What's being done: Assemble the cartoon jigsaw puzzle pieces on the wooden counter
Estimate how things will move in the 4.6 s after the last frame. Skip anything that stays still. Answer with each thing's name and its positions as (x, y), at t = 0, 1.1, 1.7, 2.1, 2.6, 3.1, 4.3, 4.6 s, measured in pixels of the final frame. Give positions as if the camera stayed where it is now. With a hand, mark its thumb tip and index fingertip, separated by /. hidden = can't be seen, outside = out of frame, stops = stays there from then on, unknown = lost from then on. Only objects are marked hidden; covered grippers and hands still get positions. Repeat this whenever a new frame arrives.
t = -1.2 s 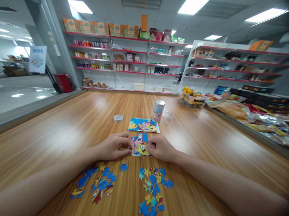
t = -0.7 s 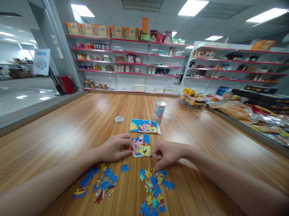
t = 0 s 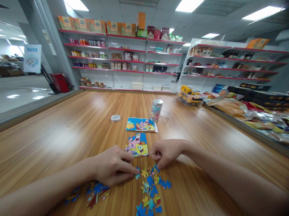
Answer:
blue jigsaw piece: (166, 184) (161, 158) (150, 142) (151, 142) (150, 142) (151, 141) (151, 137) (140, 146)
left hand: (133, 176)/(138, 179) (132, 155)/(138, 158) (122, 136)/(126, 138) (127, 141)/(131, 139) (128, 142)/(131, 139) (131, 148)/(132, 139) (122, 144)/(131, 150) (122, 144)/(130, 150)
right hand: (159, 172)/(162, 157) (161, 164)/(170, 161) (149, 146)/(151, 142) (152, 138)/(150, 137) (152, 141)/(149, 142) (149, 139)/(151, 139) (149, 141)/(153, 141) (142, 147)/(145, 147)

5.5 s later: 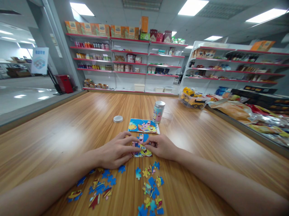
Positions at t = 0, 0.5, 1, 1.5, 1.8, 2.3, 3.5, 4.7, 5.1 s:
blue jigsaw piece: (138, 145) (135, 142) (129, 139) (128, 138) (127, 138) hidden (130, 140) stops
left hand: (131, 153)/(144, 150) (132, 147)/(140, 144) (128, 138)/(131, 141) (121, 136)/(129, 138) (121, 136)/(130, 135) (128, 139)/(131, 139) (130, 142)/(131, 141) (129, 141)/(133, 136) (129, 140)/(131, 133)

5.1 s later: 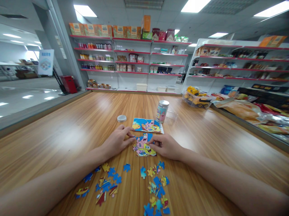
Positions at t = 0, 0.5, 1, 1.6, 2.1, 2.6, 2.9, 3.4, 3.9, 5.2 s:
yellow jigsaw piece: (106, 167) (106, 167) (106, 167) (106, 167) (106, 167) (106, 167) (106, 167) (106, 167) (121, 163) (122, 163)
red and blue jigsaw piece: (98, 169) (98, 169) (98, 169) (98, 169) (98, 169) (98, 169) (98, 169) (101, 166) hidden (118, 159)
blue jigsaw piece: (112, 172) (112, 172) (112, 172) (112, 172) (112, 172) (112, 172) (112, 172) (112, 172) (120, 172) (120, 172)
left hand: (133, 139)/(135, 133) (135, 139)/(136, 140) (132, 139)/(137, 142) (130, 139)/(138, 138) (128, 139)/(138, 140) (126, 139)/(137, 137) (126, 139)/(129, 140) (95, 168)/(89, 162) (123, 168)/(103, 170) (121, 136)/(127, 135)
right hand: (150, 145)/(150, 147) (150, 145)/(151, 147) (150, 145)/(150, 147) (150, 145)/(151, 148) (151, 145)/(150, 147) (151, 145)/(151, 148) (151, 146)/(149, 147) (151, 146)/(150, 147) (151, 146)/(150, 147) (162, 138)/(151, 138)

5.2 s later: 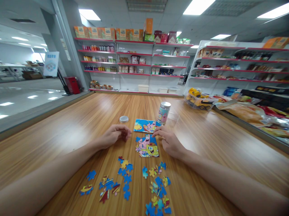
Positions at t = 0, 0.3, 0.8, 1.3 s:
left hand: (123, 136)/(130, 135) (121, 143)/(132, 146) stops
right hand: (164, 139)/(153, 138) (160, 139)/(153, 143) (158, 139)/(152, 140) (155, 139)/(153, 141)

